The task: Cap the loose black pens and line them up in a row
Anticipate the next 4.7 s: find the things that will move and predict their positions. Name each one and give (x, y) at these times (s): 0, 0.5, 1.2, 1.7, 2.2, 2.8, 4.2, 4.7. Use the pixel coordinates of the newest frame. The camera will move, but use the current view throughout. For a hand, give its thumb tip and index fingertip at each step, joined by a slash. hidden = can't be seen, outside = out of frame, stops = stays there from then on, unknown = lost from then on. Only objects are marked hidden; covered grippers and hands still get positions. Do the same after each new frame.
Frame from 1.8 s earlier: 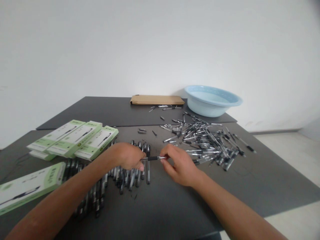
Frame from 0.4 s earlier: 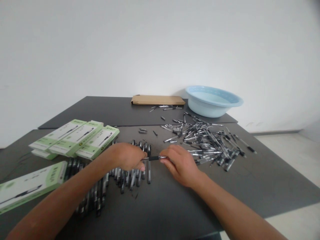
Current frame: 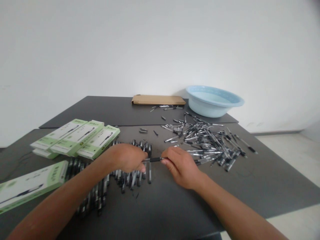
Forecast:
clear pen cap with black clip: hidden hidden hidden hidden hidden (185, 133) (181, 140) (165, 155)
left hand: (143, 170)/(143, 163) (144, 170)/(145, 164) (141, 166)/(142, 163) (141, 165)/(146, 155) stops
right hand: (163, 161)/(162, 163) (163, 164)/(163, 164) (167, 158)/(165, 153) (182, 138)/(180, 138) (175, 142)/(173, 141) (183, 134)/(182, 130) (176, 143)/(178, 142) (161, 158)/(160, 156)

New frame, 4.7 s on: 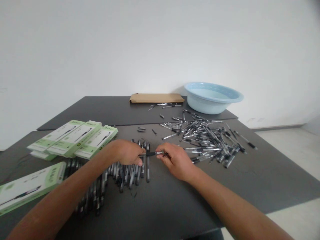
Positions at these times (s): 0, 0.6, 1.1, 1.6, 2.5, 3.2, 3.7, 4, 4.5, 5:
black gel pen with clear barrel: (147, 154) (148, 156) (145, 153) (145, 154) (148, 157) (149, 156) (151, 157) stops
clear pen cap with black clip: (162, 154) hidden hidden (169, 142) (166, 154) (163, 153) (163, 155) (164, 157) (163, 159) (159, 157)
right hand: (158, 157)/(157, 154) (160, 160)/(157, 158) (170, 153)/(169, 144) (170, 147)/(167, 146) (163, 158)/(160, 156) (160, 157)/(159, 156) (161, 160)/(159, 159) (163, 161)/(161, 152) (158, 166)/(156, 157) (159, 160)/(159, 160)

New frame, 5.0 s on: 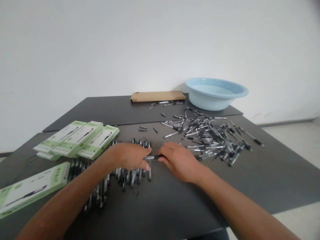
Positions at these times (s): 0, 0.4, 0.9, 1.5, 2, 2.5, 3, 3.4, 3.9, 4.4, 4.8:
clear pen cap with black clip: (161, 156) (167, 147) hidden hidden hidden hidden hidden hidden hidden hidden hidden
black gel pen with clear barrel: hidden hidden hidden hidden hidden (173, 129) (170, 128) (164, 136) (150, 155) (149, 152) (148, 154)
clear pen cap with black clip: hidden hidden hidden hidden hidden hidden hidden hidden hidden (167, 144) (161, 151)
left hand: (147, 168)/(149, 154) (143, 164)/(146, 146) (139, 167)/(146, 149) (139, 168)/(145, 155) (138, 167)/(145, 153) (140, 168)/(147, 157) (142, 171)/(148, 160) (141, 165)/(146, 152) (150, 167)/(151, 152) (145, 161)/(148, 142) (145, 164)/(149, 144)
right hand: (160, 159)/(160, 158) (169, 150)/(166, 149) (152, 151)/(149, 150) (145, 153)/(144, 150) (184, 122)/(182, 121) (182, 130)/(181, 129) (179, 131)/(175, 131) (173, 138)/(171, 137) (155, 158)/(152, 154) (168, 146)/(164, 145) (158, 155)/(159, 155)

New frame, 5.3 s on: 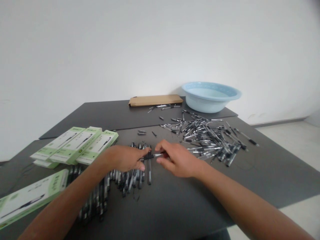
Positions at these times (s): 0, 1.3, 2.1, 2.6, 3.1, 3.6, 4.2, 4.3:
left hand: (144, 168)/(148, 149) (142, 168)/(147, 152) (142, 167)/(147, 150) (140, 166)/(146, 154) (144, 168)/(142, 165) (140, 167)/(146, 145) (135, 170)/(145, 150) (135, 168)/(144, 150)
right hand: (160, 160)/(157, 153) (165, 157)/(159, 152) (155, 158)/(155, 158) (153, 160)/(155, 161) (152, 162)/(150, 156) (148, 156)/(148, 154) (135, 155)/(132, 151) (143, 149)/(139, 145)

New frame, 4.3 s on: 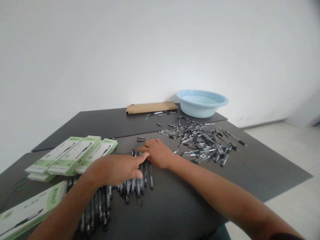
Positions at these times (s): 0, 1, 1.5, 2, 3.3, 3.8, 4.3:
clear pen barrel with black grip: hidden hidden hidden hidden (171, 137) (157, 156) hidden
left hand: (139, 173)/(146, 155) (144, 173)/(151, 160) (147, 177)/(152, 164) (145, 177)/(151, 166) (144, 175)/(151, 162) unknown
right hand: (144, 155)/(140, 151) (192, 133)/(189, 132) (191, 130)/(186, 128) (185, 135)/(183, 135) (177, 137)/(171, 135) (162, 160)/(156, 153) (182, 131)/(177, 125)

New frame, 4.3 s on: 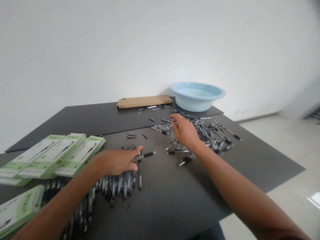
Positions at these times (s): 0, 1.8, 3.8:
thin pen ink refill: hidden (162, 138) (155, 148)
right hand: (173, 127)/(169, 120) (172, 127)/(173, 127) (158, 152)/(157, 139)

